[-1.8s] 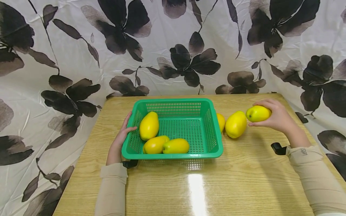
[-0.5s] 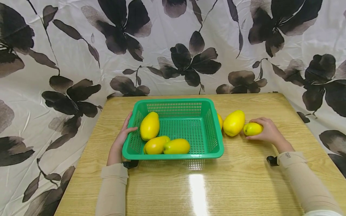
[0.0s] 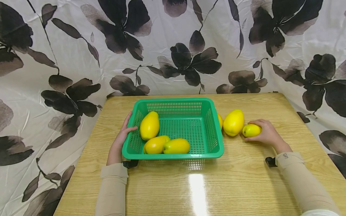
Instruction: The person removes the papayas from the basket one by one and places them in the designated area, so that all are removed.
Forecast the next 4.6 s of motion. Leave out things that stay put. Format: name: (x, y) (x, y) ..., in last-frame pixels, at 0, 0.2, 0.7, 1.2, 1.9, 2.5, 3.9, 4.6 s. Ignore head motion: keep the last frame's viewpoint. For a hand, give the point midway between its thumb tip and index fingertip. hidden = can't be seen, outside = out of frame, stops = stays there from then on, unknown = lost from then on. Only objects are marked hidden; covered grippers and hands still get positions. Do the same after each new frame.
yellow papaya: (253, 131) (253, 131) (255, 133) (263, 140) stops
right hand: (241, 131) (241, 131) (242, 127) (237, 120) (218, 113) (195, 111) (154, 130) (163, 145)

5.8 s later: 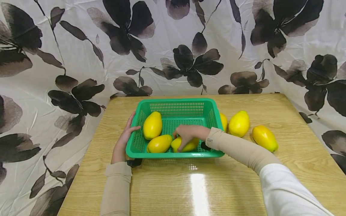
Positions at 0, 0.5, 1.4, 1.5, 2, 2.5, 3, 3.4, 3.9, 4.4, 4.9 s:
yellow papaya: (184, 144) (183, 134) (183, 121) (183, 120) (192, 118) (201, 120) (216, 125) (226, 130) (235, 134) (237, 140) (235, 147)
right hand: (172, 146) (170, 135) (169, 123) (170, 121) (178, 120) (187, 121) (202, 126) (212, 130) (223, 132) (225, 135) (222, 141)

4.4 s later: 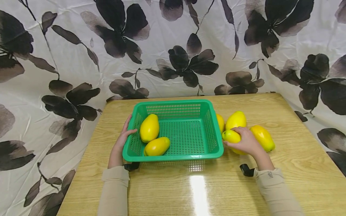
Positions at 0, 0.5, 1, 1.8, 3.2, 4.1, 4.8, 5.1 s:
yellow papaya: (234, 140) (232, 147) (230, 147) (226, 155) stops
right hand: (222, 136) (219, 141) (218, 141) (222, 133) (164, 121) (150, 144) (148, 151) (149, 153)

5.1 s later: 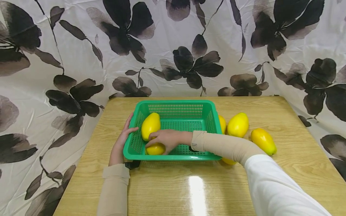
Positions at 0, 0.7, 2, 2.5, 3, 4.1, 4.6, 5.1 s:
yellow papaya: (157, 148) (164, 147) (169, 127) (182, 123) (207, 125) (245, 139) (246, 144) (245, 147)
right hand: (150, 152) (157, 150) (161, 130) (173, 127) (195, 128) (233, 139) (236, 143) (235, 145)

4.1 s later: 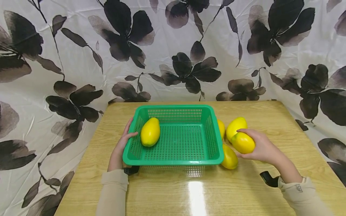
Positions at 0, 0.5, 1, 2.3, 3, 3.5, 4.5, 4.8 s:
yellow papaya: (244, 143) (245, 147) (244, 151) (243, 154) (240, 159) stops
right hand: (232, 142) (235, 147) (235, 149) (233, 151) (213, 134) (175, 119) (144, 130) (142, 133)

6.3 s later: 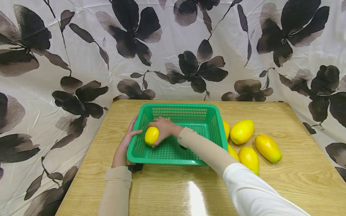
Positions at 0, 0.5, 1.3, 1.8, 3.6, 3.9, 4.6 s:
yellow papaya: (154, 134) (156, 128) (168, 124) (179, 124) (242, 128) (256, 131) (280, 143)
right hand: (146, 136) (148, 131) (159, 127) (171, 127) (230, 129) (243, 131) (265, 141)

